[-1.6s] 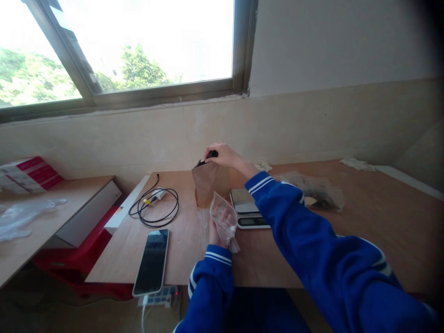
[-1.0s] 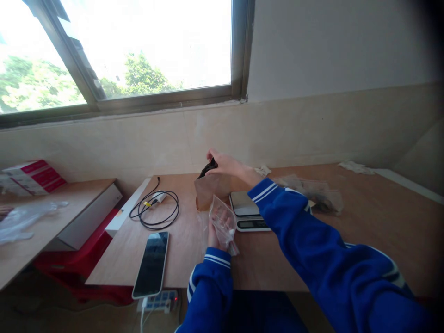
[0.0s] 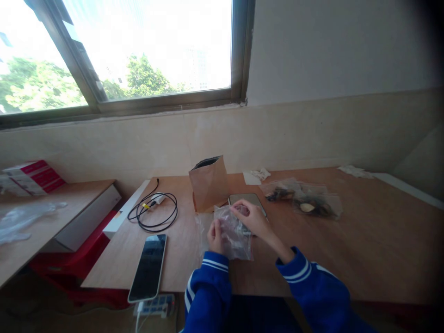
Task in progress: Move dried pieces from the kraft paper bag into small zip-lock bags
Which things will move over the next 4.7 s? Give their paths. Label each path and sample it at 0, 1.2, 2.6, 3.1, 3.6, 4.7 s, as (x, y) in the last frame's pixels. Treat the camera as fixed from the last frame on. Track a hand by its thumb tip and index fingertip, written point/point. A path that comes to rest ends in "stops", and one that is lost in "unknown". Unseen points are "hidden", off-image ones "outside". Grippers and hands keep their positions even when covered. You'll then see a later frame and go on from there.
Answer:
small clear zip-lock bag: (232, 235) hidden (224, 233) (222, 228) stops
small clear zip-lock bag: (277, 193) (279, 194) (319, 207) (293, 231) (266, 222) (263, 230)
right hand: (234, 206)/(234, 208) (278, 200)/(277, 192) (325, 216)/(323, 211) (301, 233)/(281, 224) (273, 230)/(275, 233) (259, 234)/(257, 243)

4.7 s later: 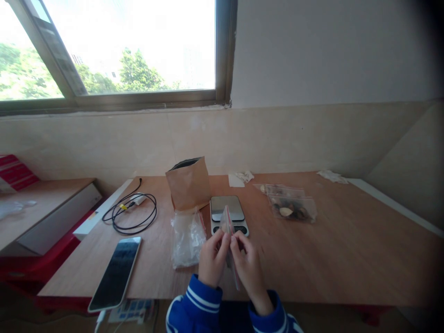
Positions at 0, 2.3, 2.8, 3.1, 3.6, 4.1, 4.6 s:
small clear zip-lock bag: (228, 236) hidden (200, 236) (199, 231) (200, 231) (199, 232) (199, 223)
bunch of tan and brown dried pieces: hidden hidden (201, 225) (201, 224) (202, 219) (201, 223) (210, 192)
right hand: (228, 239)/(227, 248) (198, 221)/(200, 214) (199, 231)/(196, 223) (202, 227)/(193, 222) (201, 222)/(198, 212) (194, 226)/(196, 217) (202, 193)/(204, 182)

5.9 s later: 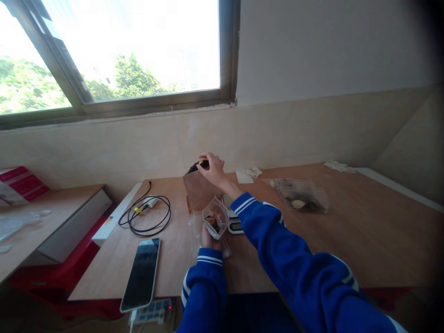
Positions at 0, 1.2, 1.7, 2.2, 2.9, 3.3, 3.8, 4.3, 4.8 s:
small clear zip-lock bag: (216, 221) (215, 226) (216, 230) (218, 228) (215, 222) (215, 219) stops
bunch of dark dried slices: (214, 225) (214, 226) (216, 223) (218, 221) (219, 200) (215, 156) (208, 154) (203, 162) (213, 161)
right hand: (200, 165)/(200, 158) (210, 217)/(212, 220) (219, 239)/(210, 223) (220, 232)/(213, 223) (220, 202)/(216, 196) (218, 158)/(212, 152) (214, 155)/(205, 150) (211, 167)/(202, 162) (212, 164)/(209, 161)

